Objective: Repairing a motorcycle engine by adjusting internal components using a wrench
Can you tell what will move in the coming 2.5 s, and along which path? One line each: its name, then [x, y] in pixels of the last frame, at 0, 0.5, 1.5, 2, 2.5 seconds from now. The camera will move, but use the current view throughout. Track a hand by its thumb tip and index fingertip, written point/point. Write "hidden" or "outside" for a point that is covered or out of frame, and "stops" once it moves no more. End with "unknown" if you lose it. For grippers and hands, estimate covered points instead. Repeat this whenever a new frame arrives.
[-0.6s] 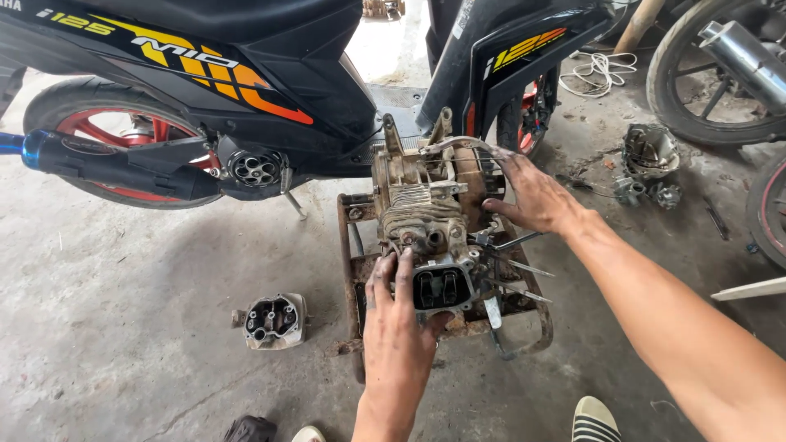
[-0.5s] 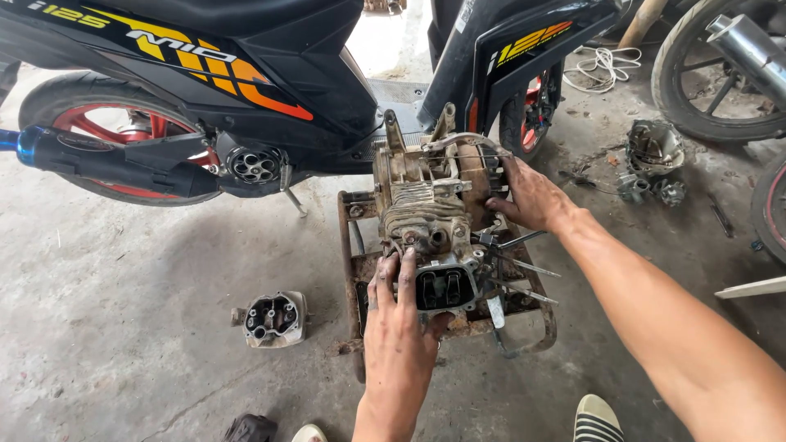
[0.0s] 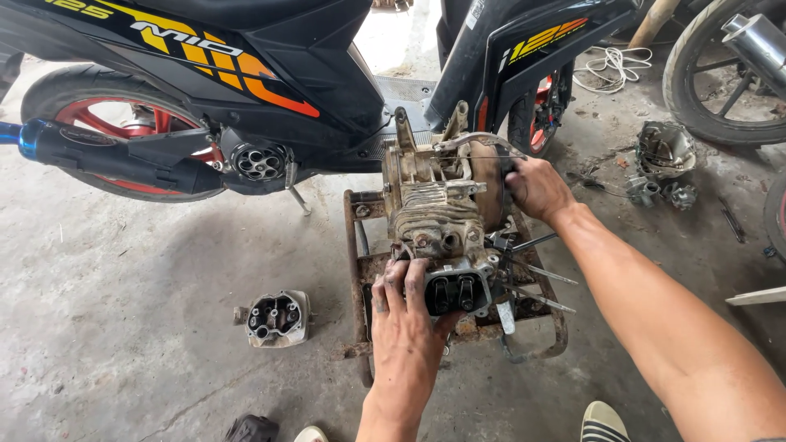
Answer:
right hand: [503, 176]/[511, 172] [522, 120]/[509, 169] [522, 191]/[516, 159] [516, 201]/[519, 155] [517, 160]/[534, 187]

